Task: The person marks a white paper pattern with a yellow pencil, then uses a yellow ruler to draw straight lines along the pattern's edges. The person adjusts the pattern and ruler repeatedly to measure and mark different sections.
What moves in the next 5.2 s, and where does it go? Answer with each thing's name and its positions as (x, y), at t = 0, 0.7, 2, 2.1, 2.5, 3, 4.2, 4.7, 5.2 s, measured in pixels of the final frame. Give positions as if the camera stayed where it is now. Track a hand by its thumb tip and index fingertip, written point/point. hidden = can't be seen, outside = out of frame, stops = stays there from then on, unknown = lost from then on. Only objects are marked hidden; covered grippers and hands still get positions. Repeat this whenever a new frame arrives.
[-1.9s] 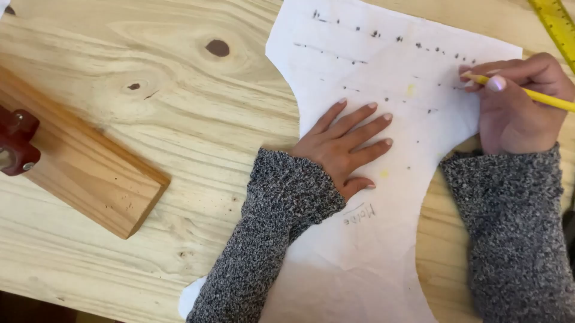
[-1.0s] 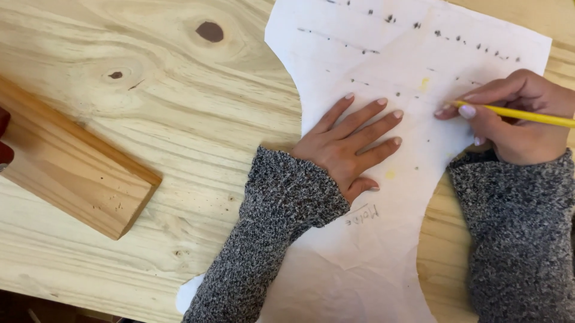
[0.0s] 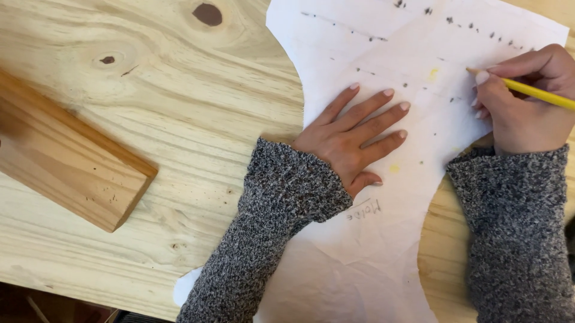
yellow pencil: (528, 90) (530, 87) (532, 90) (533, 92) (530, 88) (529, 89) (436, 72) (450, 40) (447, 44)
left hand: (386, 184)/(408, 131) (390, 181)/(402, 134) (385, 186)/(408, 132) (387, 184)/(406, 133) (391, 182)/(403, 134) (386, 184)/(401, 134) (388, 189)/(415, 139) (405, 167)/(396, 92) (390, 147)/(378, 76)
right hand: (490, 75)/(501, 72) (482, 71)/(499, 73) (486, 73)/(503, 75) (483, 72)/(501, 75) (487, 75)/(500, 75) (487, 65)/(501, 72) (405, 64)/(393, 84) (439, 16)/(436, 35) outside

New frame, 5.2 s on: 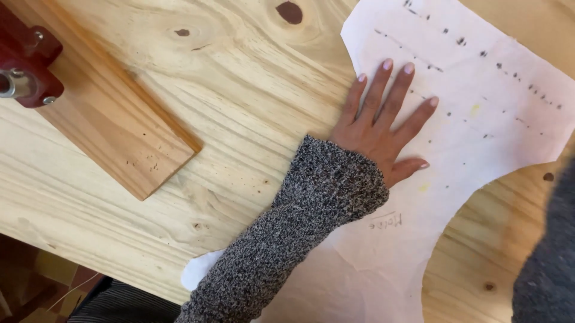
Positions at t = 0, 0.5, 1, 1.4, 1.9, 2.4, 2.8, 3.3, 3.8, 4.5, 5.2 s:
yellow pencil: (504, 82) (502, 86) (499, 81) (499, 79) (501, 75) (497, 83) (499, 81) (499, 82) (498, 80) (517, 88) (511, 80)
right hand: (542, 37)/(531, 35) (441, 66)/(446, 65) (448, 61)/(461, 68) (440, 64)/(456, 69) (480, 47)/(459, 62) (451, 63)/(463, 68) (447, 64)/(463, 70) (444, 63)/(461, 71) (445, 61)/(458, 69) (445, 70)/(451, 73) (442, 64)/(451, 70)

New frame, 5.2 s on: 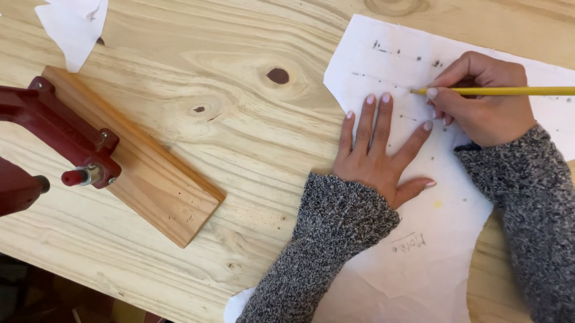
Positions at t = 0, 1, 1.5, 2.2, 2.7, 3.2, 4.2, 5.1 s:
yellow pencil: (499, 91) (499, 94) (499, 93) (555, 47) (536, 68) (506, 102) (522, 87) (503, 113)
right hand: (427, 88)/(436, 92) (429, 88)/(438, 93) (430, 90)/(439, 94) (573, 53)/(567, 48) outside/(567, 51) (468, 78)/(429, 57) (511, 56)/(469, 17) (449, 109)/(421, 90)

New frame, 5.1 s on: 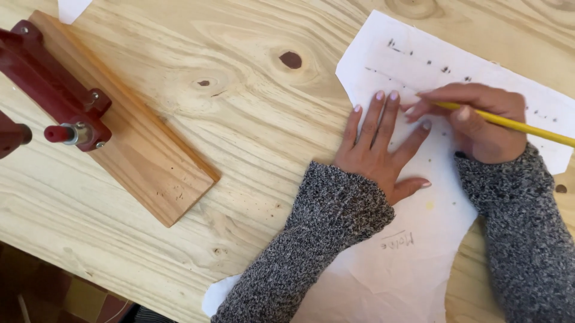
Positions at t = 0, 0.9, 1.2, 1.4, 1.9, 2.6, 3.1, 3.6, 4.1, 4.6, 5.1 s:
yellow pencil: (503, 122) outside outside outside outside outside outside outside outside outside outside
right hand: (455, 113)/(427, 93) outside (574, 134)/(566, 123) outside outside outside outside outside outside outside outside

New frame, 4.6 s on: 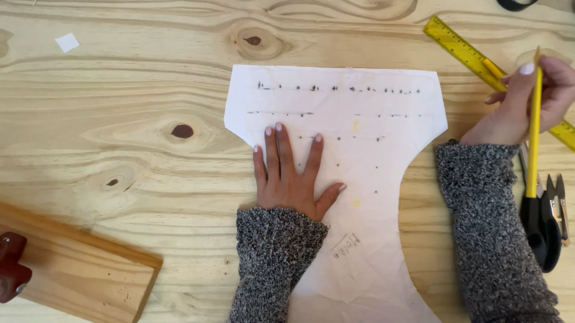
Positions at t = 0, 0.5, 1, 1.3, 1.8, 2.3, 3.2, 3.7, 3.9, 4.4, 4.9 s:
yellow pencil: (535, 124) (531, 120) (508, 118) (496, 117) (475, 115) (442, 112) outside outside outside outside (523, 79)
white pattern template with pencil marks: (347, 214) (347, 214) (347, 214) (347, 214) (351, 222) (348, 219) (330, 274) (349, 302) (341, 305) (338, 314) outside
left hand: (344, 183)/(319, 135) (340, 185)/(314, 136) (342, 190)/(314, 144) (303, 180)/(286, 218) (307, 171)/(291, 206) (303, 171)/(295, 202) (207, 301)/(233, 306) (330, 257)/(328, 227) (319, 243)/(319, 244) (335, 272)/(325, 272) (356, 275)/(344, 280)
right hand: (529, 71)/(544, 62) (508, 65)/(514, 65) (485, 80)/(481, 85) (504, 80)/(477, 78) (455, 74)/(467, 73) (433, 85)/(450, 80) outside outside outside (573, 140)/outside (492, 82)/(529, 74)

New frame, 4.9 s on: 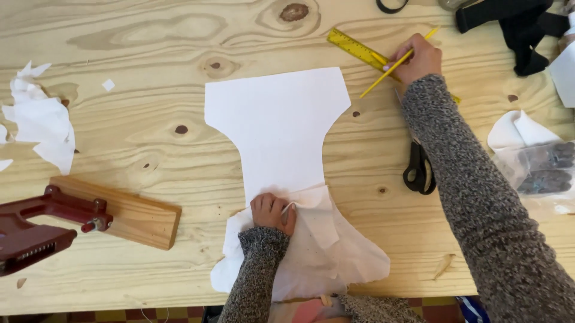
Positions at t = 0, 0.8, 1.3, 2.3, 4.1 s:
yellow pencil: (400, 62) (414, 43) (474, 67) (471, 101) hidden
small yellow-handled seam ripper: (382, 60) (407, 44) (417, 46) (417, 46) hidden
left hand: (291, 202)/(286, 207) (291, 200)/(286, 204) (289, 201)/(286, 205) (290, 201)/(284, 204) (315, 176)/(309, 171)
right hand: (383, 66)/(401, 59) (404, 56)/(417, 40) (453, 72)/(473, 68) (449, 104)/(469, 100) unknown

